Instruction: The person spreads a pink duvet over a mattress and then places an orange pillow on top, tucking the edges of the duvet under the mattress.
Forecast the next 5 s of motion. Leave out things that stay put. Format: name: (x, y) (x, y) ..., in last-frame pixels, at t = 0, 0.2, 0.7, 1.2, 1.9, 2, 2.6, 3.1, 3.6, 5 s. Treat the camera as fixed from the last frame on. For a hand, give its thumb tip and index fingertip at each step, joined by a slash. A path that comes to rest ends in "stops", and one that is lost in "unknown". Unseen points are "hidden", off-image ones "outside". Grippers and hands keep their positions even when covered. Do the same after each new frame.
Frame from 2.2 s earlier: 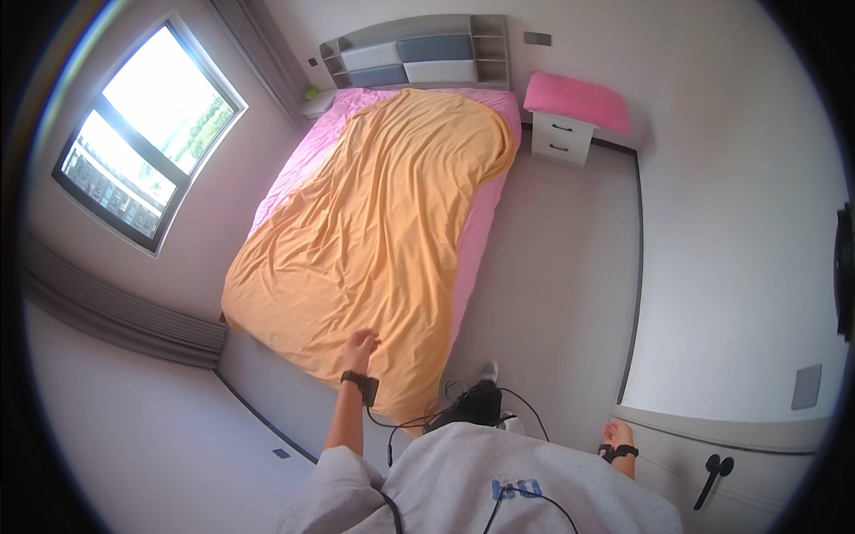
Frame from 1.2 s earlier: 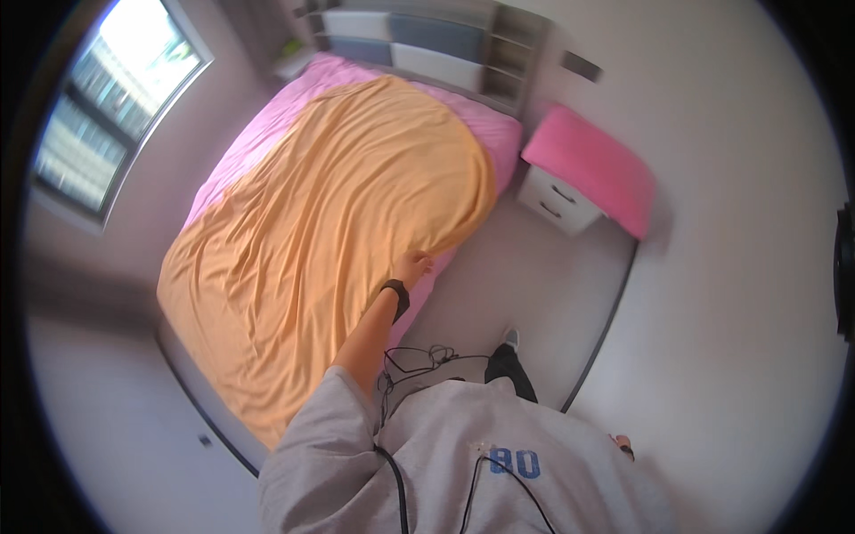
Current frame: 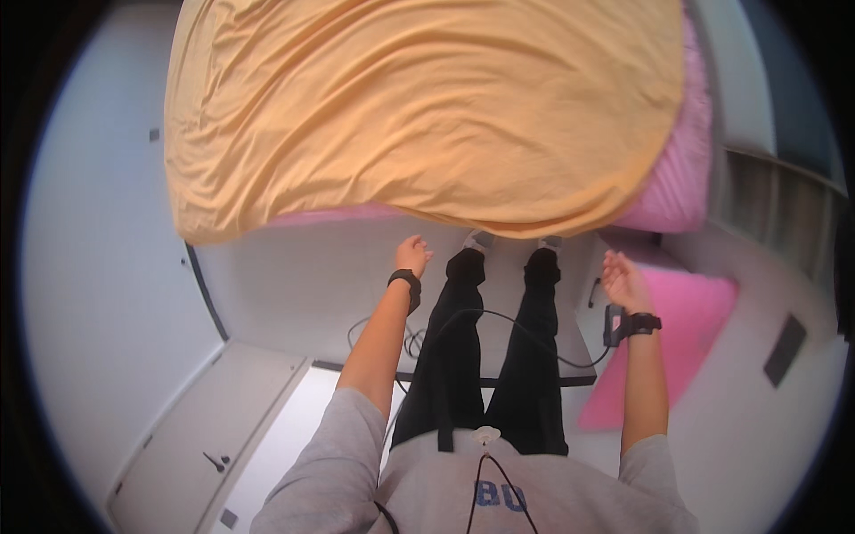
orange bed sheet: (421, 87) (421, 87) (446, 143) (555, 144) (569, 78) (564, 66) (591, 18) (675, 35) (683, 66) (652, 53)
left hand: (421, 241)/(422, 229) (431, 206)/(421, 200) (431, 230)/(439, 235) (582, 274)/(595, 287) (655, 182)/(648, 175) (640, 174)/(636, 172) (679, 135)/(673, 127) (723, 118)/(715, 119) (739, 155)/(743, 154) (718, 166)/(710, 155)
right hand: (630, 247)/(620, 246) (620, 223)/(620, 216) (640, 201)/(632, 198) unknown

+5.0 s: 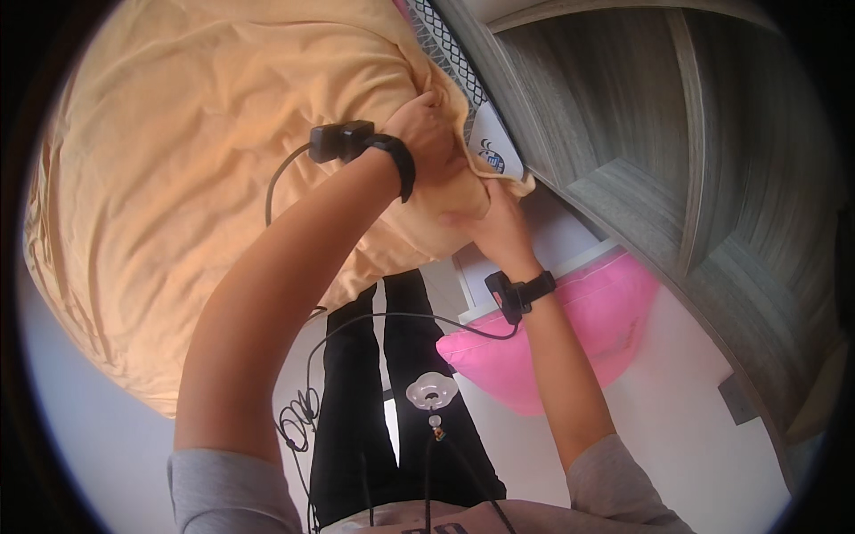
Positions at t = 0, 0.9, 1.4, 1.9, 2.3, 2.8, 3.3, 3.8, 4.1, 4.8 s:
orange bed sheet: (214, 120) (235, 130) (224, 132) (229, 126) (251, 111) (240, 144) (211, 132) (253, 117) (264, 111) (266, 112)
left hand: (454, 159)/(426, 152) (469, 143)/(485, 101) (442, 85)/(424, 57) (484, 93)/(487, 87) (495, 93)/(490, 81) (492, 128)/(486, 106) (495, 126)/(489, 118) (507, 126)/(500, 100) (501, 136)/(498, 125) (455, 180)/(474, 156)
right hand: (446, 216)/(481, 171) (511, 169)/(518, 170) (505, 181)/(513, 182) (514, 197)/(517, 189) (565, 188)/(561, 181) (501, 182)/(511, 160) (504, 149)/(506, 139) (509, 142)/(515, 131) (529, 199)/(535, 183) (524, 183)/(524, 181)

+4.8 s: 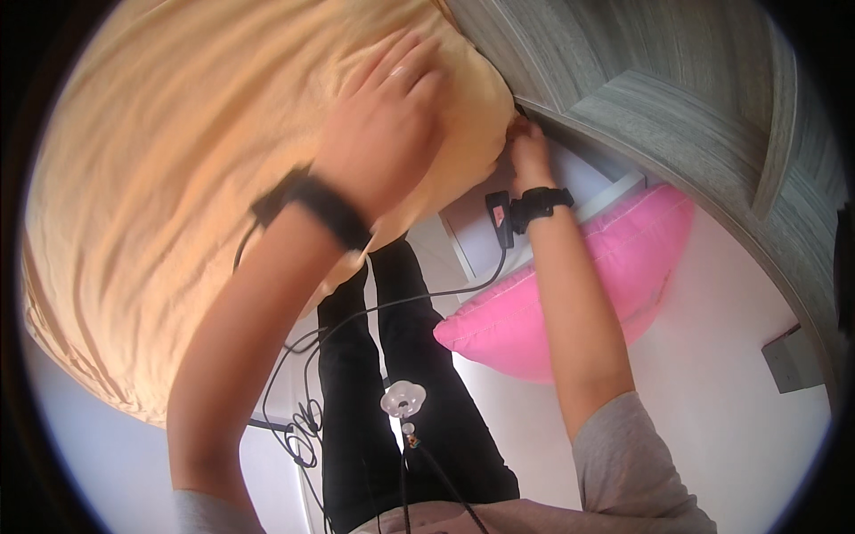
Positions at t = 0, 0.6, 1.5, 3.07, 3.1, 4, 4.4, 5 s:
orange bed sheet: (187, 120) (138, 243) (137, 226) (137, 226) (137, 226) (137, 226) (187, 433) (94, 243)
left hand: (407, 129)/(426, 88) (363, 317)/(379, 295) outside outside/(338, 533) outside/(334, 533) (223, 459)/(225, 456) (213, 432)/(217, 431) (218, 430)/(223, 429)
right hand: (516, 119)/(516, 116) (475, 178)/(487, 159) outside outside outside (224, 474)/(225, 472) (226, 452)/(228, 449) (224, 449)/(226, 447)

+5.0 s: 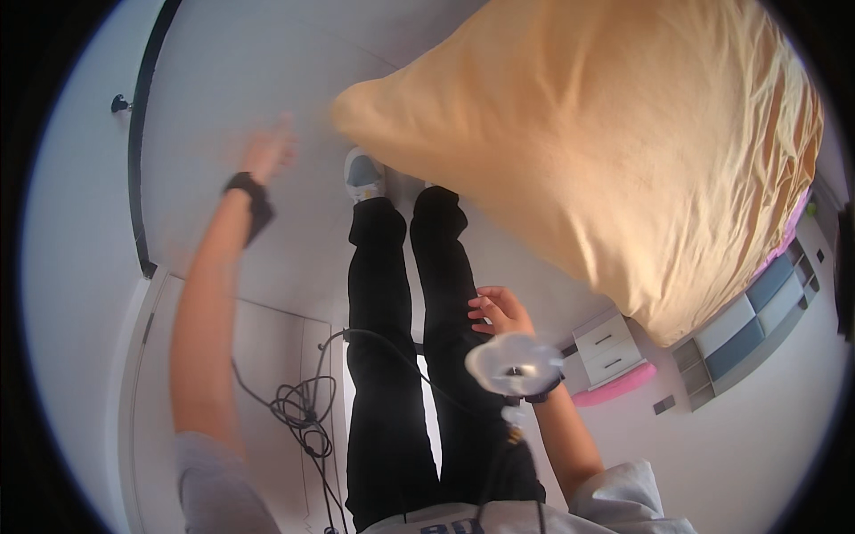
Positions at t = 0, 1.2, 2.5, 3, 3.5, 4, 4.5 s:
left hand: (280, 115)/(286, 141) (150, 527)/(115, 497) unknown
right hand: (487, 302)/(480, 294) outside unknown

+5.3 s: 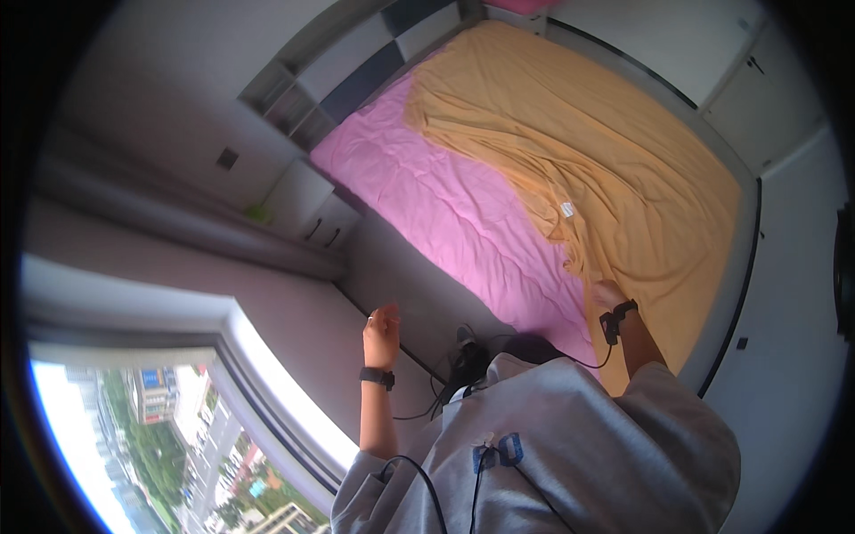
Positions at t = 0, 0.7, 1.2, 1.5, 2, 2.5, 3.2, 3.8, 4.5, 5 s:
orange bed sheet: (588, 167) (557, 143) (537, 151) (522, 169) (504, 168) (509, 145) (418, 108) (414, 102) (407, 101) (403, 98)
left hand: (391, 320)/(394, 310) (442, 182)/(445, 182) (453, 174)/(456, 177) (403, 182)/(404, 186) (399, 186)/(399, 185) (454, 150)/(442, 143) (343, 131)/(348, 131) (334, 158)/(334, 158) (329, 163)/(329, 164) (348, 140)/(345, 140)
right hand: (592, 288)/(593, 291) (539, 201)/(554, 200) (455, 188)/(453, 190) (428, 190)/(424, 192) (509, 231)/(513, 239) (458, 184)/(480, 180) (332, 162)/(333, 161) (377, 104)/(384, 105) (376, 109)/(381, 106) (363, 100)/(363, 101)

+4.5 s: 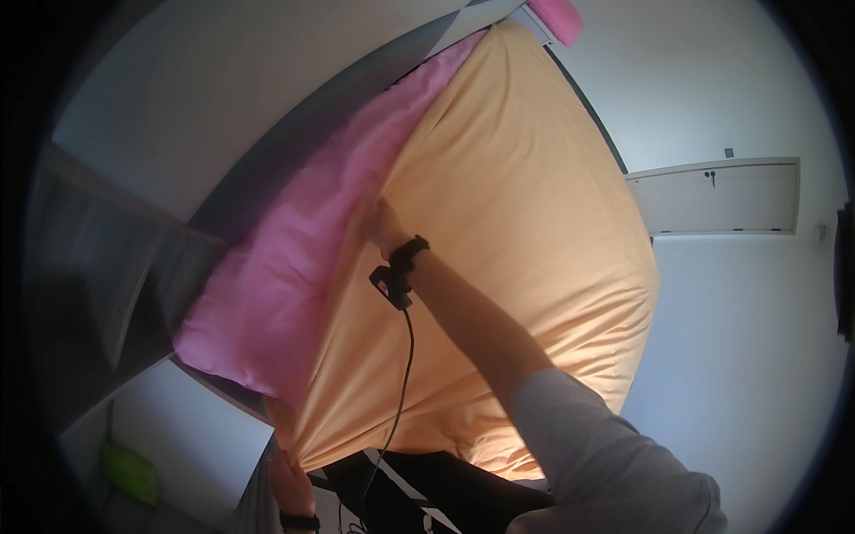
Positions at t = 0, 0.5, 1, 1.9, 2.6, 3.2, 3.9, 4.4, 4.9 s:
orange bed sheet: (501, 254) (488, 232) (472, 338) (422, 391) (338, 532) outside hidden hidden outside
left hand: (291, 462)/(288, 458) (307, 367)/(283, 346) (120, 432)/(130, 428) (120, 427)/(114, 418) outside outside unknown
right hand: (362, 214)/(373, 199) (338, 185)/(332, 189) (164, 265)/(170, 273) (149, 327)/(141, 285) (119, 456)/(116, 437) unknown

